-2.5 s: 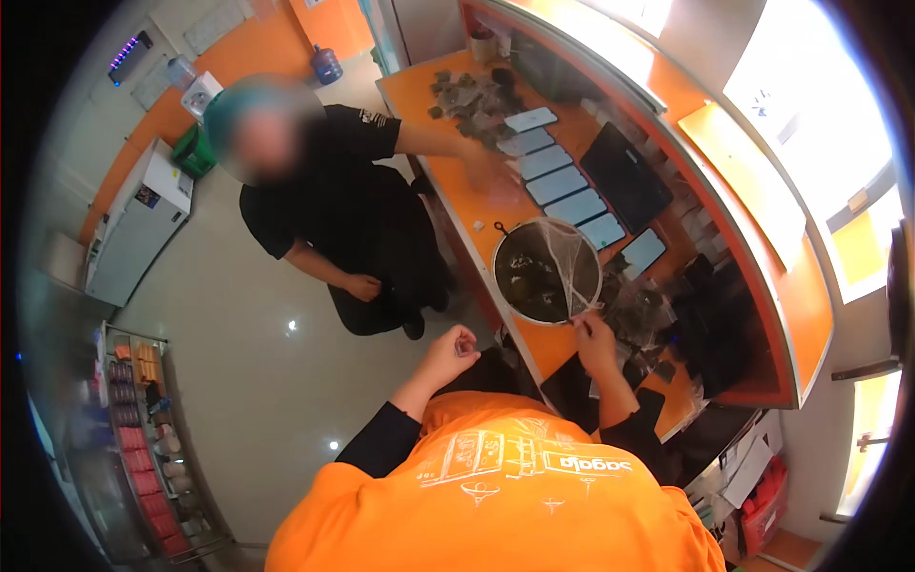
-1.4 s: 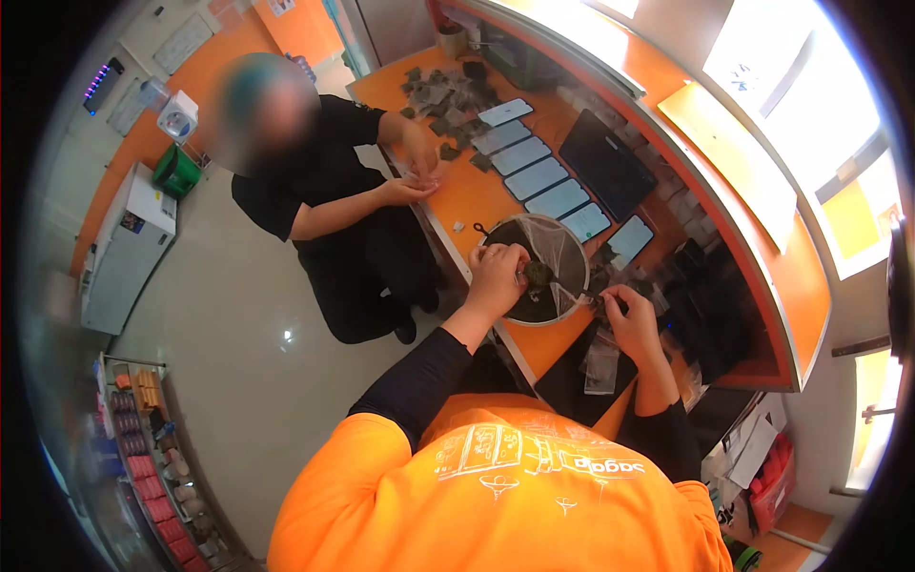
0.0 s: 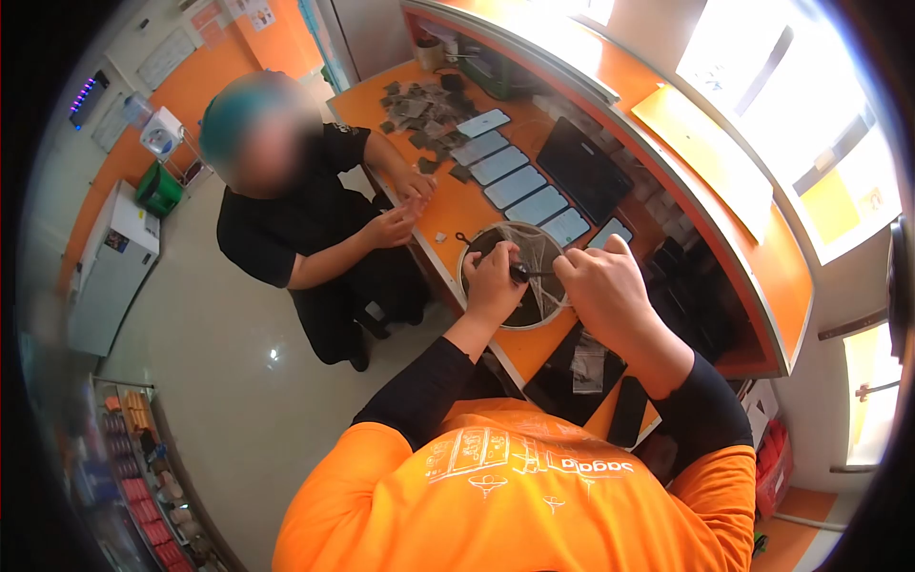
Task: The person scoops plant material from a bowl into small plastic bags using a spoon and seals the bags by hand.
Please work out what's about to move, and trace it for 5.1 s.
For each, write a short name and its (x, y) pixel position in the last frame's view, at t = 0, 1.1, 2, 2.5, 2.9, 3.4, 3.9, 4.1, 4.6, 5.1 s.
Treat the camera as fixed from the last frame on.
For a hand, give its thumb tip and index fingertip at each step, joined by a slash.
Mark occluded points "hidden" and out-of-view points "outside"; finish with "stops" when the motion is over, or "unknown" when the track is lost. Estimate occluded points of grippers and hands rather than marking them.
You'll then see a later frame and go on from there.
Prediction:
black long-handled measuring spoon: (539, 273) (542, 312) stops
small clear zip bag: (516, 276) (525, 280) (552, 298) (560, 307) (569, 311) (583, 301) (586, 329) stops
left hand: (524, 277)/(516, 252) (537, 262)/(532, 243) (542, 292)/(543, 292) (546, 302)/(541, 303) (565, 319)/(555, 272) (546, 309)/(508, 256) (573, 323)/(574, 313) (565, 325)/(568, 314) (568, 323)/(576, 314) (570, 315)/(580, 308)
right hand: (576, 283)/(574, 279) (543, 307)/(553, 289) (568, 312)/(571, 309) (578, 309)/(579, 308) (580, 312)/(585, 314) (599, 306)/(601, 310) (616, 331)/(615, 319) (639, 348)/(620, 307) (643, 353)/(663, 311) (613, 358)/(631, 324)

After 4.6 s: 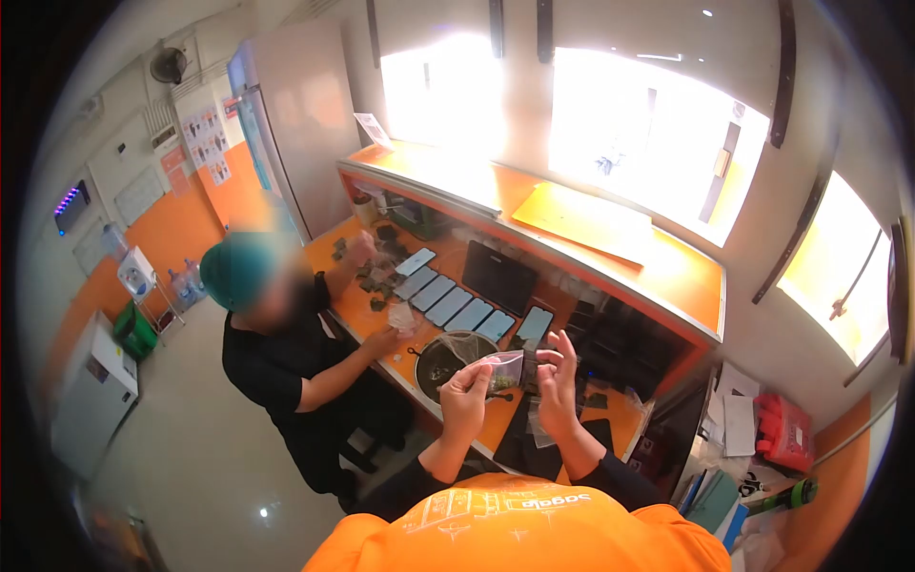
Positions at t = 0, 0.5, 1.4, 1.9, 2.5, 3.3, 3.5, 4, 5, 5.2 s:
small clear zip bag: (503, 370) (500, 368) (516, 398) (525, 400) (513, 407) (501, 412) (501, 412) (492, 412) (455, 399) (460, 398)
left hand: (487, 368)/(493, 363) (484, 361)/(492, 357) (508, 404)/(517, 404) (526, 412)/(526, 406) (509, 404)/(511, 400) (503, 404)/(502, 404) (503, 402)/(501, 402) (482, 400)/(482, 399) (451, 384)/(450, 385) (456, 381)/(454, 381)
right hand: (545, 368)/(552, 337) (521, 377)/(525, 350) (532, 391)/(531, 393) (540, 395)/(540, 392) (527, 399)/(527, 397) (514, 405)/(511, 402) (510, 407)/(508, 404) (490, 405)/(491, 401) (456, 382)/(458, 383) (463, 383)/(462, 382)

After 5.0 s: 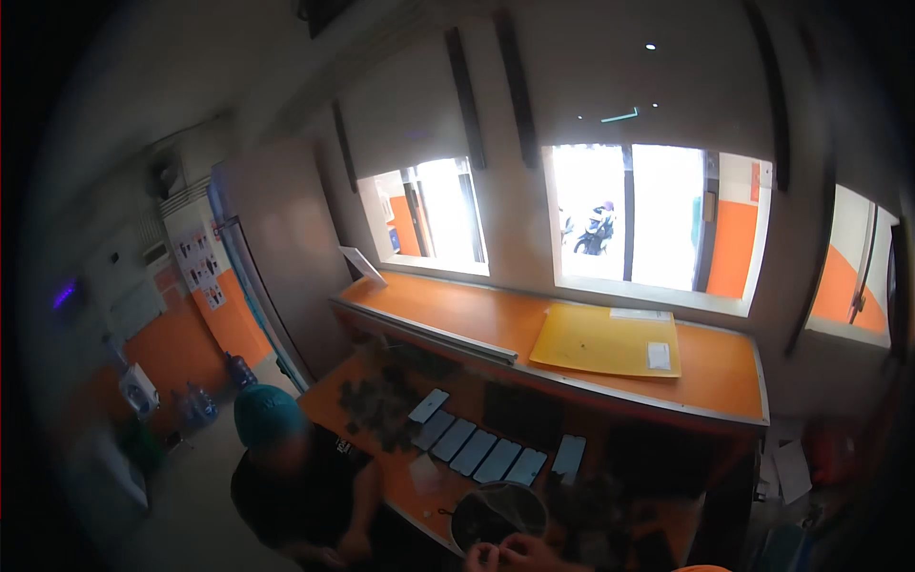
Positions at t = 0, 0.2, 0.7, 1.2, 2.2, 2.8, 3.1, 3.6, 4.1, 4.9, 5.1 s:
small clear zip bag: (499, 556) (505, 554) (555, 550) (586, 560) (607, 500) hidden hidden hidden hidden hidden hidden
small clear zip bag: hidden hidden hidden hidden (603, 557) (596, 555) outside outside outside stops
left hand: (494, 547)/(492, 547) (499, 544)/(496, 543) (543, 536)/(539, 535) (577, 550)/(573, 549) (522, 566)/(516, 549) outside/(525, 571) outside outside outside stops
right hand: (500, 549)/(502, 548) (507, 547)/(505, 544) (569, 542)/(570, 537) (608, 552)/(609, 547) (625, 500)/(629, 497) (609, 540)/(614, 537) outside outside outside outside outside

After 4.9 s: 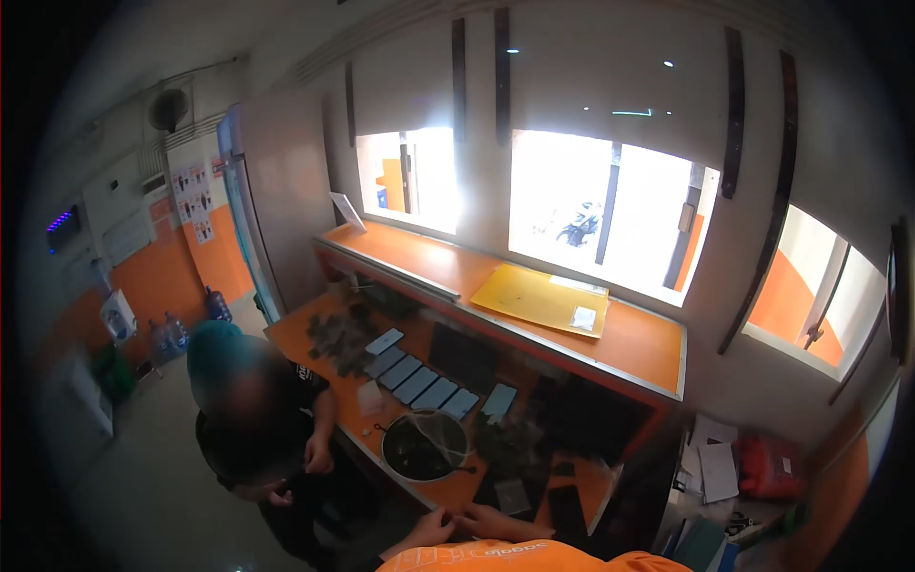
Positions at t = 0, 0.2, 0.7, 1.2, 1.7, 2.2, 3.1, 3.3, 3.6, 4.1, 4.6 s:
right hand: (456, 519)/(453, 513) (460, 522)/(452, 515) (465, 519)/(454, 519) (466, 514)/(453, 513) (464, 517)/(457, 514) (468, 508)/(467, 507) (461, 523)/(465, 519) (462, 522)/(469, 517) (459, 523)/(464, 520) (457, 533)/(468, 533) (454, 525)/(460, 514)

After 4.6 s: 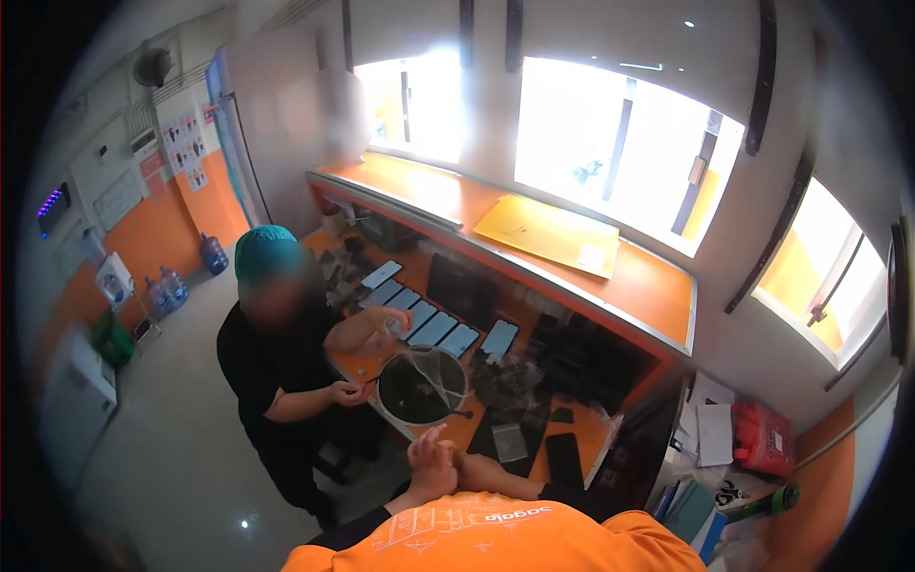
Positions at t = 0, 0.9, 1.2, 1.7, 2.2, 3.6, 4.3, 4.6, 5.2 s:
black long-handled measuring spoon: (450, 410) (450, 410) (450, 410) (450, 410) (450, 410) (450, 410) (453, 411) (451, 411) (433, 405)
small clear zip bag: hidden (451, 455) (453, 459) (459, 452) (453, 466) (454, 468) (423, 456) (403, 456) (398, 455)
left hand: (455, 462)/(452, 444) (458, 461)/(444, 453) (456, 466)/(435, 435) (443, 450)/(446, 456) (436, 448)/(439, 462) (467, 484)/(460, 466) (437, 460)/(425, 455) (417, 465)/(405, 461) (410, 464)/(399, 460)
right hand: (451, 472)/(457, 460) (461, 458)/(457, 452) (460, 466)/(457, 457) (469, 465)/(466, 450) (465, 473)/(461, 462) (453, 476)/(454, 472) (463, 426)/(462, 418) (449, 411)/(450, 405) (433, 403)/(429, 394)

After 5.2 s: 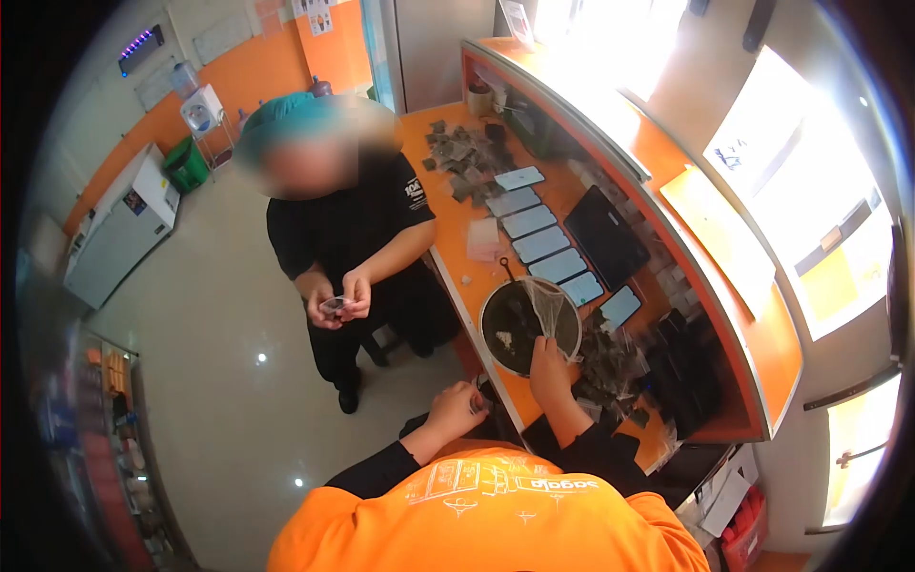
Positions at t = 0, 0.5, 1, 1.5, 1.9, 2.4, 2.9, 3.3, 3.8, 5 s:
black long-handled measuring spoon: (532, 352) (532, 347) (525, 373) (531, 371) (532, 369) (554, 351) (582, 354) (584, 343) (577, 331) (597, 411)
small clear zip bag: (478, 398) (479, 400) (482, 401) (480, 399) (475, 398) (491, 352) (543, 343) (547, 342) (549, 333) (579, 428)
left hand: (485, 412)/(475, 403) (487, 412)/(478, 404) (488, 415)/(478, 405) (486, 412)/(477, 403) (481, 409)/(472, 401) (498, 360)/(489, 352) (537, 349)/(539, 335) (553, 351)/(550, 331) (557, 343)/(549, 323) (571, 414)/(579, 392)
right hand: (540, 357)/(541, 346) (544, 369)/(535, 355) (540, 378)/(530, 367) (549, 379)/(537, 368) (550, 379)/(538, 370) (583, 368)/(572, 362) (613, 357)/(607, 354) (604, 343)/(599, 336) (598, 337)/(598, 337) (613, 397)/(626, 381)

